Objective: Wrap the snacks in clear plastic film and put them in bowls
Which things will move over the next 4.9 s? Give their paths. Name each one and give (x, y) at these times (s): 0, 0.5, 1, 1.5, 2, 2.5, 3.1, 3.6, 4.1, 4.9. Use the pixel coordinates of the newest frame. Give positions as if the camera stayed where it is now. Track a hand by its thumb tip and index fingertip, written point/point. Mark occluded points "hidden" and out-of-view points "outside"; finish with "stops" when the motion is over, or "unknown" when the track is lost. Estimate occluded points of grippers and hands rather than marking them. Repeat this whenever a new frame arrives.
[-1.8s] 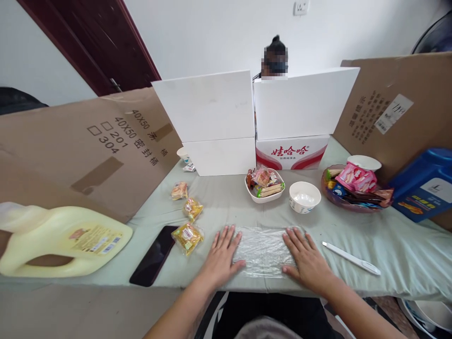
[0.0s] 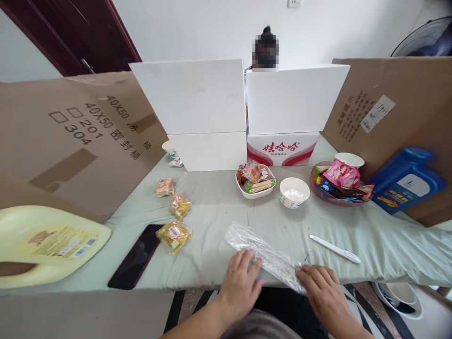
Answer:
clear plastic film sheet: (267, 256) (270, 256) (260, 245) (262, 246) (264, 246) (265, 249) (259, 246) (286, 210) hidden hidden
clear plastic film sheet: (174, 237) (174, 237) (174, 237) (174, 237) (174, 237) (174, 237) (174, 237) (174, 237) (174, 237) (242, 257)
yellow snack packet: (174, 236) (174, 236) (174, 236) (174, 236) (174, 236) (174, 236) (174, 236) (174, 236) (174, 236) (242, 257)
white utility knife: (335, 250) (335, 250) (335, 250) (335, 250) (335, 250) (335, 250) (335, 250) (335, 250) (335, 250) (320, 244)
left hand: (258, 277)/(262, 259) (272, 307)/(284, 282) (275, 301)/(276, 264) (266, 260)/(266, 259) (257, 253)/(263, 250) (253, 253)/(262, 236) (255, 251)/(262, 249) (250, 248)/(256, 247) (244, 253)/(250, 250) (236, 230)/(237, 233)
right hand: (310, 284)/(296, 274) (290, 254)/(286, 256) (255, 224)/(252, 225) (252, 224)/(253, 226) (272, 280)/(266, 268) (272, 243)/(267, 243) (262, 248)/(259, 235) (285, 215)/(279, 215) unknown

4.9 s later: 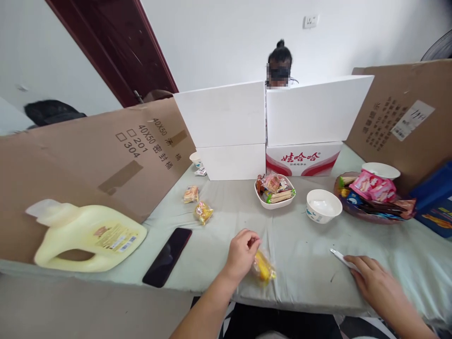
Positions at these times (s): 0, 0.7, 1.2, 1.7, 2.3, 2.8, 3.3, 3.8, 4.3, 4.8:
clear plastic film sheet: (263, 267) (273, 261) (281, 262) (278, 261) (275, 266) (281, 268) (290, 271) (291, 280) (277, 272) (277, 269)
yellow snack packet: (263, 267) (273, 260) (280, 262) (278, 260) (277, 263) (285, 259) (374, 197) stops
white utility knife: (350, 264) (293, 265) (351, 266) (362, 274) stops
left hand: (256, 239)/(258, 242) (268, 264)/(268, 254) (258, 250)/(257, 257) (263, 285)/(271, 279) (260, 299)/(265, 304) (263, 286)/(267, 266) (264, 290)/(270, 282) (256, 293)/(266, 286) (246, 252)/(251, 251) (245, 253)/(250, 257)
right hand: (351, 268)/(344, 260) (301, 273)/(284, 266) (340, 266)/(335, 255) (297, 275)/(289, 273) (296, 261)/(289, 259) (297, 266)/(290, 253) (379, 204)/(385, 193) (326, 310)/(314, 269) (320, 290)/(322, 295) (320, 283)/(321, 288)

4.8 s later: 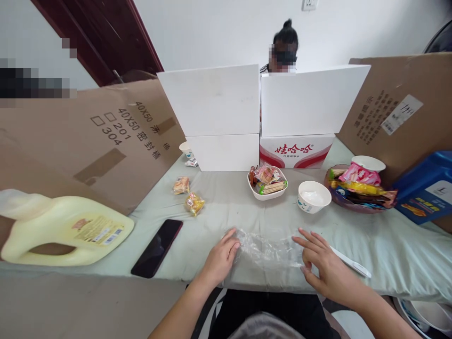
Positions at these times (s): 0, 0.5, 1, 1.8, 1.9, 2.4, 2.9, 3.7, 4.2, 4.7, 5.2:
clear plastic film sheet: (267, 256) (261, 254) (261, 255) (263, 256) (263, 257) (262, 259) (260, 263) (265, 264) (266, 265) (271, 261) (264, 260)
left hand: (236, 243)/(241, 246) (230, 236)/(232, 246) (228, 238)/(230, 240) (227, 241)/(225, 244) (226, 242)/(225, 245) (256, 257)/(261, 244) (233, 234)/(234, 235) (232, 245)/(234, 237) (234, 243)/(236, 238) (269, 279)/(274, 251) (240, 264)/(241, 239)
right hand: (307, 267)/(308, 272) (300, 251)/(296, 244) (296, 246)/(293, 255) (300, 243)/(296, 241) (298, 245)/(296, 244) (301, 249)/(297, 246) (302, 255)/(299, 252) (303, 257)/(302, 248) (301, 250)/(302, 250) (307, 241)/(308, 242) (295, 294)/(290, 252)

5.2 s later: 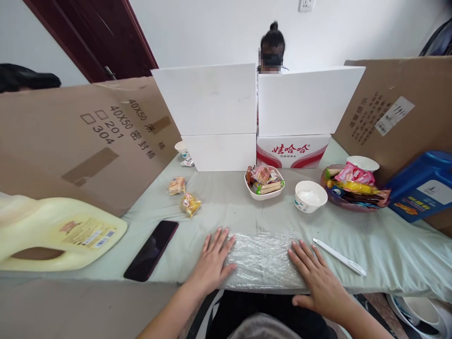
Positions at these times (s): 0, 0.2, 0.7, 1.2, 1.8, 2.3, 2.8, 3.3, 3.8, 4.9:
clear plastic film sheet: (261, 261) (260, 261) (260, 250) (257, 250) (284, 269) (277, 250) (273, 250) (278, 252) (281, 254) (274, 252)
left hand: (237, 265)/(238, 240) (228, 288)/(234, 268) (219, 242)/(222, 236) (259, 271)/(256, 241) (285, 312)/(292, 280) (278, 308)/(279, 259) (278, 303)/(283, 277) (269, 249)/(267, 251) (268, 252)/(273, 249) (269, 250)/(271, 245)
right hand: (292, 295)/(287, 252) (305, 291)/(293, 273) (299, 247)/(295, 246) (270, 283)/(266, 247) (319, 322)/(307, 317) (274, 230)/(270, 226) (268, 229)/(264, 226) (274, 223)/(273, 220) (291, 293)/(275, 275) (276, 241)/(273, 236)

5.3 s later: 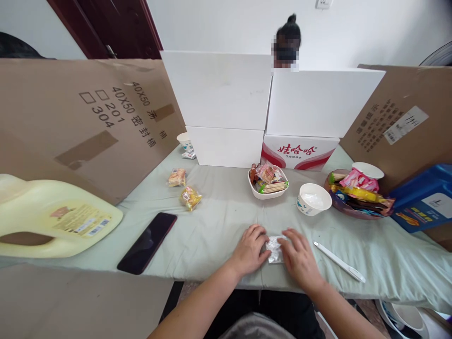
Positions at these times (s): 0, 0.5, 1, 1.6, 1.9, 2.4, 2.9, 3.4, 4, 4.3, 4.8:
clear plastic film sheet: (275, 250) (305, 205) hidden hidden hidden hidden hidden hidden hidden hidden hidden
yellow snack packet: (362, 194) (362, 194) (362, 194) (362, 194) (361, 183) (363, 176) (364, 163) stops
clear plastic film sheet: (189, 198) (189, 198) (189, 198) (189, 198) (189, 198) (189, 198) (189, 198) (189, 198) (191, 196) (240, 216) (269, 240)
yellow snack packet: (189, 198) (189, 198) (189, 198) (189, 198) (189, 198) (189, 198) (189, 198) (189, 198) (190, 196) (240, 213) (268, 239)
white utility knife: (340, 262) (340, 262) (340, 262) (340, 262) (340, 262) (340, 262) (340, 262) (340, 262) (340, 262) (340, 262) (294, 246)
translucent purple bowl of snacks: (358, 195) (358, 195) (358, 195) (356, 194) (352, 184) (351, 178) (354, 166) stops
left hand: (269, 251)/(270, 243) (261, 246)/(268, 243) (261, 244)/(266, 244) (261, 244)/(266, 244) (261, 245)/(266, 245) (261, 245)/(266, 245) (260, 245)/(266, 245) (261, 248)/(268, 245) (206, 202)/(204, 195) (233, 210)/(236, 210) (254, 232)/(256, 228)
right hand: (284, 246)/(277, 239) (306, 218)/(298, 216) (300, 200)/(301, 196) (358, 214)/(370, 207) (367, 196)/(380, 194) (340, 187)/(337, 188) (343, 177)/(342, 176) (313, 210)/(323, 194) (306, 252)/(304, 239) (305, 255)/(302, 244) (294, 248)/(287, 241)

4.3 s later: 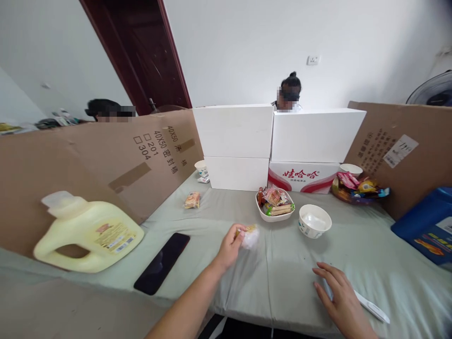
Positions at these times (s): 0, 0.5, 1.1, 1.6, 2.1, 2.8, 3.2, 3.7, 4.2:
clear plastic film sheet: (249, 236) (277, 263) (281, 261) (281, 275) (287, 275) (285, 287) (282, 293) (281, 284) (281, 284)
yellow snack packet: (249, 234) (276, 262) (280, 261) (291, 277) (292, 277) (291, 279) (282, 257) (263, 197) (265, 203)
white utility knife: (367, 304) (302, 268) (349, 279) stops
left hand: (242, 231)/(245, 231) (262, 254)/(265, 250) (275, 273)/(280, 262) (233, 252)/(233, 253) (280, 283)/(283, 265) (291, 320)/(291, 321) (272, 262)/(277, 246) (266, 206)/(267, 201) (270, 214)/(267, 198)
right hand: (316, 283)/(313, 271) (304, 273)/(296, 265) (319, 271)/(319, 256) (309, 269)/(309, 262) (309, 277)/(302, 271) (304, 281)/(294, 273) (296, 295)/(302, 260) (295, 297)/(296, 264) (295, 297)/(296, 268)

